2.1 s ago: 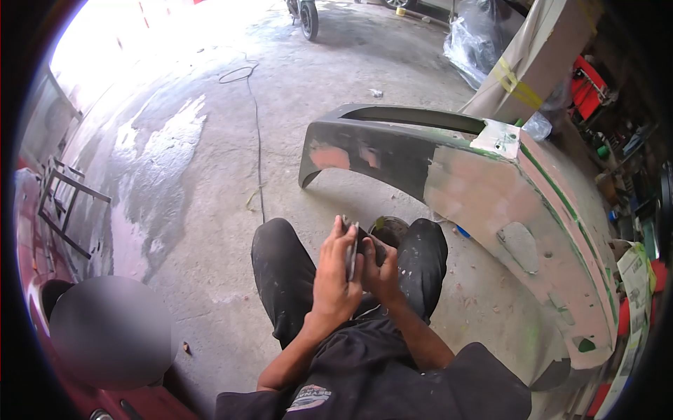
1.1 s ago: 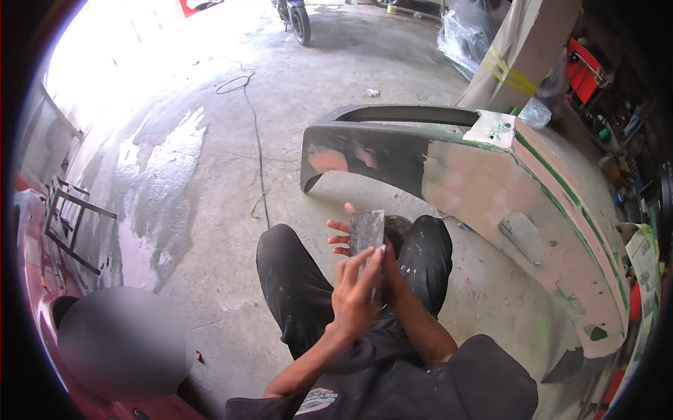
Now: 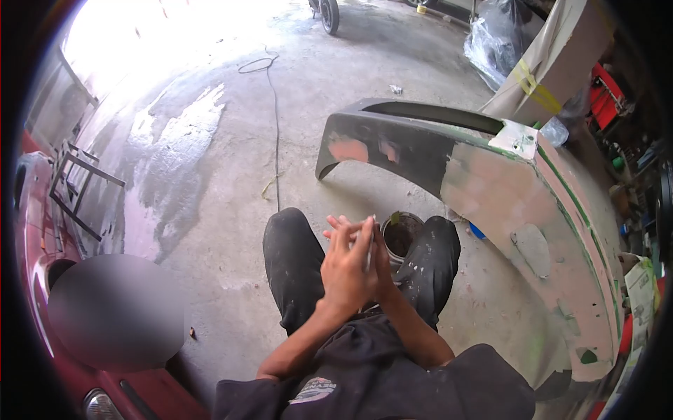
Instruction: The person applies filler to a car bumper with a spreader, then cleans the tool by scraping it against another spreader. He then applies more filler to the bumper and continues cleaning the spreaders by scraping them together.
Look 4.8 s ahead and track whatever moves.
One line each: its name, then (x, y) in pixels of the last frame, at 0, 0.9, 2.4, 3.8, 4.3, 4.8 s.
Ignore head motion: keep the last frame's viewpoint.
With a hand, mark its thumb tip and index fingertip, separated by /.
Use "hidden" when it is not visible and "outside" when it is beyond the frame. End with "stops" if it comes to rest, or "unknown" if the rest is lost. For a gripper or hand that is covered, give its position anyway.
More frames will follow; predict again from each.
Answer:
light grey metal spreader: (370, 250) (378, 264) (365, 267) (377, 267) (378, 267) (383, 265)
dark stained metal spreader: (355, 233) (378, 238) (413, 237) (423, 241) (424, 241) (429, 244)
left hand: (367, 249)/(372, 219) (366, 265)/(378, 241) (369, 267)/(377, 247) (374, 260)/(377, 246) (374, 262)/(381, 242) (381, 261)/(390, 237)
right hand: (380, 221)/(341, 214) (406, 207)/(369, 185) (460, 217)/(421, 178) (443, 243)/(400, 202) (443, 249)/(401, 201) (451, 250)/(406, 200)

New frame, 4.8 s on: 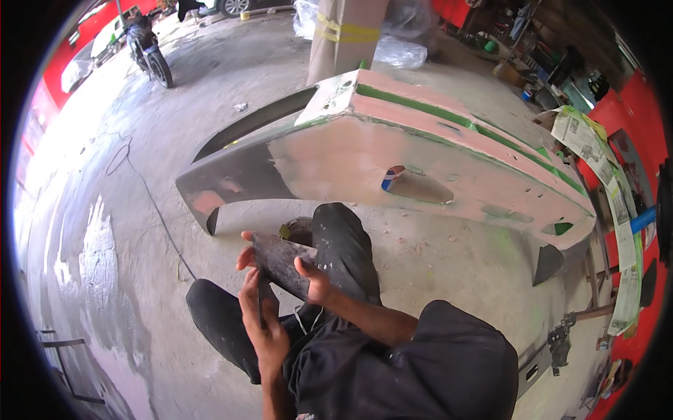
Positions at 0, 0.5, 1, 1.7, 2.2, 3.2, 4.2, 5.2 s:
light grey metal spreader: (267, 300) (292, 306) (262, 293) (280, 296) (300, 298) (246, 292) (260, 306) (283, 299)
dark stained metal spreader: (284, 264) (281, 254) (267, 277) (265, 267) (270, 258) (257, 270) (241, 267) (268, 257)
left hand: (264, 298)/(256, 273) (282, 310)/(280, 285) (258, 298)/(245, 272) (272, 302)/(257, 273) (294, 306)/(279, 274) (244, 293)/(230, 265) (257, 304)/(248, 277) (278, 299)/(268, 274)
right hand: (301, 260)/(245, 234) (313, 222)/(257, 208) (280, 261)/(235, 234) (296, 248)/(236, 237) (303, 218)/(241, 229) (262, 262)/(228, 249) (250, 249)/(217, 241) (280, 232)/(243, 225)

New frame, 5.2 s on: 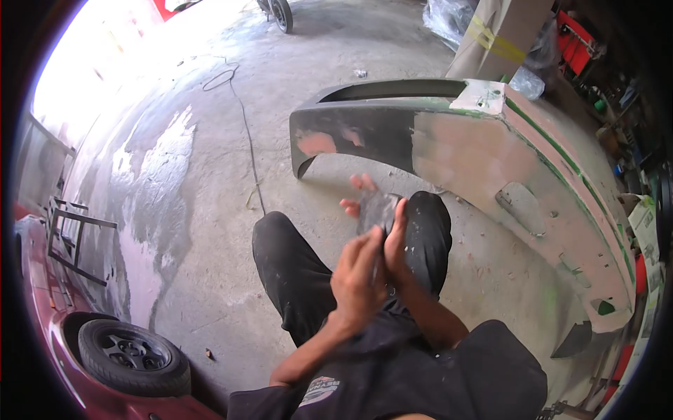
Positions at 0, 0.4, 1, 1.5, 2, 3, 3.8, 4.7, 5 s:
light grey metal spreader: (379, 258) (381, 266) (364, 242) (381, 262) (355, 233) (355, 233) (359, 250) (367, 243) (277, 229)
dark stained metal spreader: (377, 215) (375, 215) (368, 223) (370, 214) (371, 230) (367, 222) (351, 217) (346, 219) (321, 271)
left hand: (372, 258)/(378, 230) (373, 259)/(382, 235) (351, 236)/(357, 212) (365, 260)/(376, 239) (346, 235)/(351, 212) (342, 229)/(348, 203) (352, 241)/(357, 216) (356, 246)/(361, 218) (265, 227)/(262, 200)
right hand: (403, 196)/(363, 176) (405, 194)/(368, 170) (381, 211)/(351, 192) (390, 199)/(352, 185) (365, 226)/(348, 206) (363, 219)/(346, 198) (358, 219)/(343, 187) (374, 218)/(342, 189) (314, 287)/(314, 237)

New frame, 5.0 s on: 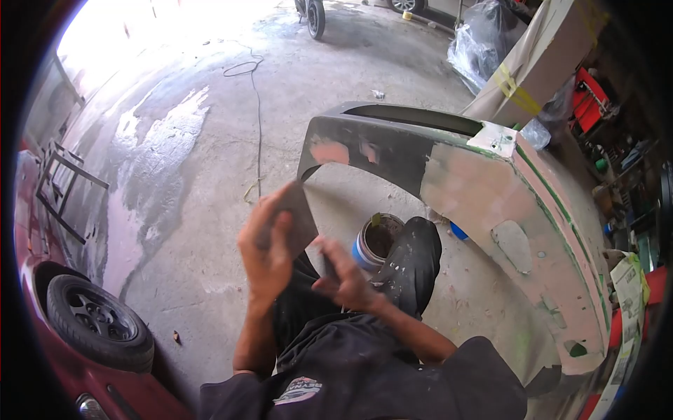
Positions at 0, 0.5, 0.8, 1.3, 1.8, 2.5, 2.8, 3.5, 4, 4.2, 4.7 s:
light grey metal spreader: (296, 220) (313, 280) (318, 281) (322, 287) (323, 280) (320, 280) (321, 275) (357, 257) (272, 228) (259, 239) (304, 252)
dark stained metal spreader: (329, 269) (314, 309) stops
left hand: (284, 216)/(286, 190) (314, 269)/(332, 256) (321, 269)/(338, 260) (329, 275)/(342, 261) (328, 269)/(342, 257) (317, 263)/(330, 255) (319, 257)/(324, 250) (354, 264)/(344, 259) (249, 227)/(264, 233) (234, 235)/(249, 239) (286, 244)/(296, 248)
right hand: (311, 286)/(318, 238) (337, 257)/(336, 257) (342, 254)/(346, 256) (348, 259)/(346, 257) (347, 250)/(350, 253) (350, 239)/(355, 252) (360, 230)/(352, 235) (371, 225)/(362, 243) (346, 252)/(355, 270) (340, 255)/(339, 264) (317, 262)/(319, 263)

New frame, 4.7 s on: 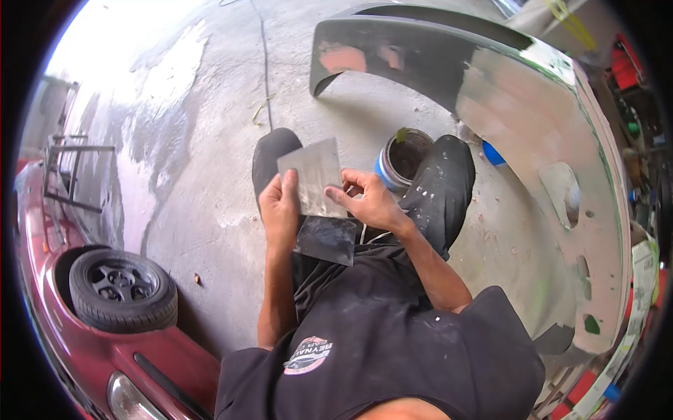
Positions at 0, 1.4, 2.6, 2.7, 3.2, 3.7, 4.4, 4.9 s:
light grey metal spreader: (313, 180) (392, 162) (388, 155) (386, 156) (358, 163) (358, 169) (358, 178) (355, 192)
dark stained metal spreader: (326, 239) (379, 179) (416, 215) (413, 217) (378, 215) (379, 223) (355, 205) (336, 188)
left hand: (290, 172)/(304, 174) (371, 196)/(386, 161) (406, 217)/(424, 180) (404, 217)/(421, 182) (371, 214)/(381, 179) (372, 223)/(382, 190) (347, 201)/(355, 167) (337, 181)/(331, 148)
right hand: (328, 191)/(332, 191) (471, 148)/(398, 131) (474, 165)/(374, 112) (471, 167)/(372, 113) (408, 179)/(341, 122) (438, 175)/(341, 130) (421, 192)/(339, 141) (391, 197)/(340, 147)

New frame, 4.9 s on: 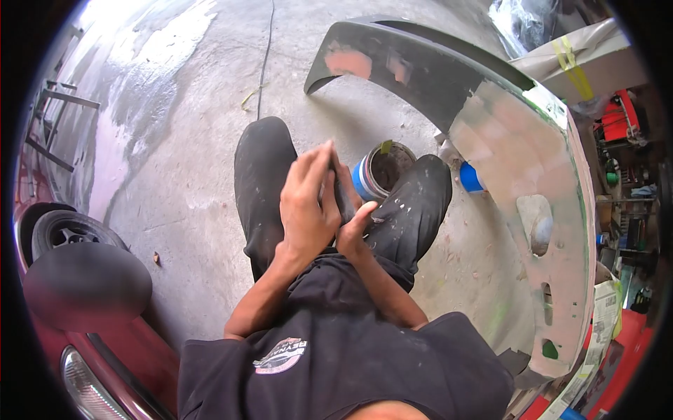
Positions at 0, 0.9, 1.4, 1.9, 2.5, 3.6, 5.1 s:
light grey metal spreader: (346, 191) (335, 185) (320, 160) (316, 169) (312, 169) (281, 190) (282, 187)
dark stained metal spreader: (327, 184) (311, 176) (282, 139) (268, 170) (278, 196) (259, 167) (257, 165)
left hand: (329, 177)/(331, 143) (311, 177)/(318, 141) (280, 126)/(276, 96) (265, 160)/(270, 137) (280, 185)/(285, 163) (270, 169)/(262, 165) (263, 161)/(256, 157)
right hand: (383, 200)/(336, 145) (366, 198)/(318, 140) (304, 191)/(301, 116) (316, 162)/(306, 158) (304, 141)/(297, 138) (282, 140)/(274, 133) (283, 147)/(273, 139)

